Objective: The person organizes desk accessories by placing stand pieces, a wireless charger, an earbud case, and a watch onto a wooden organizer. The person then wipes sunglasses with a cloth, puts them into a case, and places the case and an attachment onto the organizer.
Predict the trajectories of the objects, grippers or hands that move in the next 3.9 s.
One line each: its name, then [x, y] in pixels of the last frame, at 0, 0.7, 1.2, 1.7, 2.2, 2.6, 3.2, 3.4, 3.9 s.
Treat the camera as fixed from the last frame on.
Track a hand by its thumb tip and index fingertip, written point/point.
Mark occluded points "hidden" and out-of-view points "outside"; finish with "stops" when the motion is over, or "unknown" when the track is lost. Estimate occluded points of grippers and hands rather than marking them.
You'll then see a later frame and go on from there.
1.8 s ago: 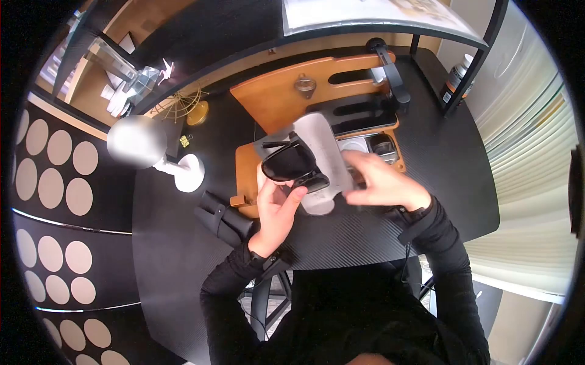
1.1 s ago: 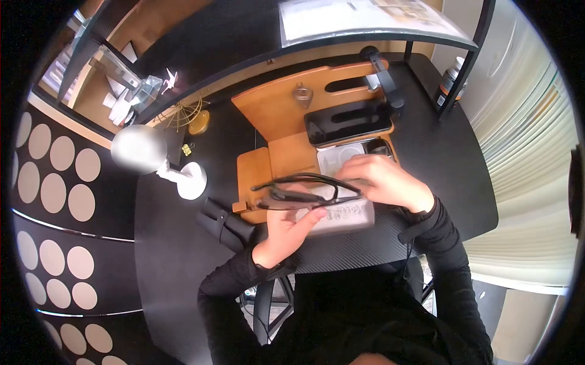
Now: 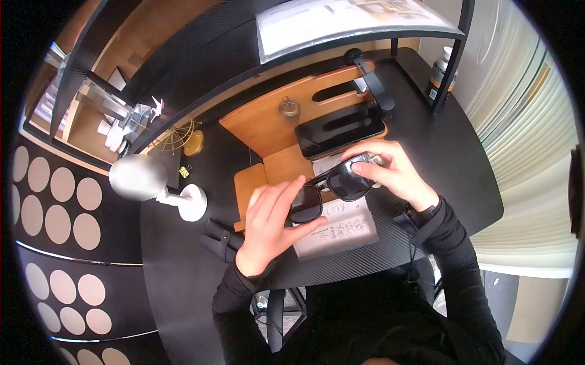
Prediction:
black sunglasses: [327, 187] [298, 195] [295, 181] [322, 184] [305, 173] [300, 203] [318, 185] [328, 186] [307, 203]
beige cleaning cloth: [375, 164] [319, 171] [326, 182] [366, 177] [359, 147] [304, 175] [300, 201] [289, 214] [332, 188]
left hand: [316, 216]/[300, 178] [307, 211]/[283, 184] [298, 209]/[271, 182] [307, 208]/[292, 184] [308, 205]/[272, 170] [315, 217]/[274, 177] [311, 216]/[255, 191] [320, 221]/[266, 200] [310, 219]/[251, 200]
right hand: [353, 169]/[342, 157] [337, 220]/[313, 188] [337, 230]/[316, 206] [388, 147]/[343, 141] [380, 139]/[360, 128] [322, 220]/[305, 182] [327, 233]/[305, 204] [315, 253]/[291, 219] [352, 205]/[333, 179]

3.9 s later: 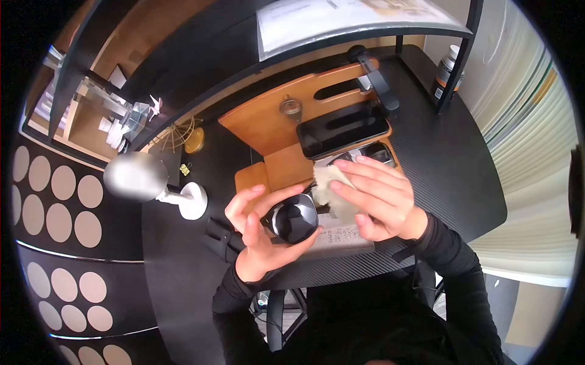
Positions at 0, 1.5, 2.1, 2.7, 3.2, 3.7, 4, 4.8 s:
black sunglasses: [306, 210] [313, 229] [313, 229] [313, 229] [313, 229] [313, 229] [313, 229] hidden
beige cleaning cloth: [333, 192] [345, 232] [344, 222] [342, 211] hidden hidden hidden hidden
gray folding glasses case: [338, 237] [327, 231] [321, 223] [308, 209] [310, 208] [319, 215] [325, 239] [338, 239]
left hand: [310, 222]/[247, 208] [305, 215]/[297, 207] [292, 210]/[293, 199] [276, 201]/[278, 193] [275, 203]/[281, 192] [287, 224]/[308, 194] [314, 244]/[321, 211] [328, 270]/[359, 243]
right hand: [353, 209]/[334, 183] [345, 231]/[347, 219] [349, 203]/[343, 196] [345, 224]/[342, 207] [337, 205]/[342, 199] [337, 210]/[329, 187] [336, 229]/[320, 209] [352, 239]/[344, 224]

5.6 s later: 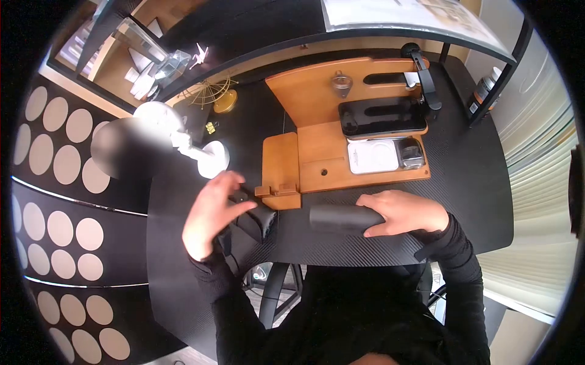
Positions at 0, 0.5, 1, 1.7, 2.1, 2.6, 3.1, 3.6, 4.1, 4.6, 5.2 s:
gray folding glasses case: [347, 220] [351, 218] [354, 199] [293, 98] [329, 106] [326, 104] [324, 105] [324, 105] stops
black leather glasses pouch: [250, 215] [237, 212] [278, 113] [301, 86] [305, 82] [299, 81] [288, 83] stops
wooden phone stand: [280, 171] [280, 171] [280, 171] [280, 171] [280, 171] [280, 171] [280, 171] [282, 174] [284, 168] [277, 194] [279, 178]
left hand: [251, 208]/[240, 183] [216, 215]/[209, 198] [258, 114]/[255, 89] [271, 94]/[271, 71] [290, 102]/[285, 79] [299, 115]/[293, 86] [302, 110]/[286, 91] [278, 166]/[275, 136] [273, 174]/[279, 135] [271, 177]/[264, 161] [275, 209]/[283, 169]
right hand: [366, 236]/[363, 210] [367, 233]/[362, 209] [378, 220]/[362, 191] [299, 130]/[309, 102] [314, 132]/[324, 96] [317, 122]/[327, 91] [328, 123]/[326, 82] [324, 127]/[327, 75] [299, 198]/[293, 187] [300, 226]/[292, 217] [329, 209]/[326, 205]

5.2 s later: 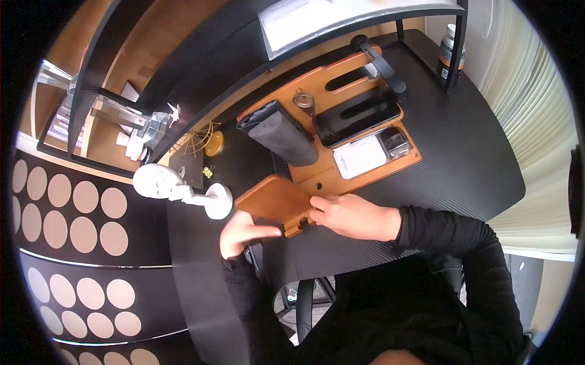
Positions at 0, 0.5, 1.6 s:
wooden phone stand: [277, 204] [274, 193] [294, 164]
left hand: [280, 234]/[278, 195] [290, 224]/[279, 192] [304, 198]/[292, 172]
right hand: [329, 221]/[325, 217] [334, 195]/[318, 178] [347, 167]/[332, 150]

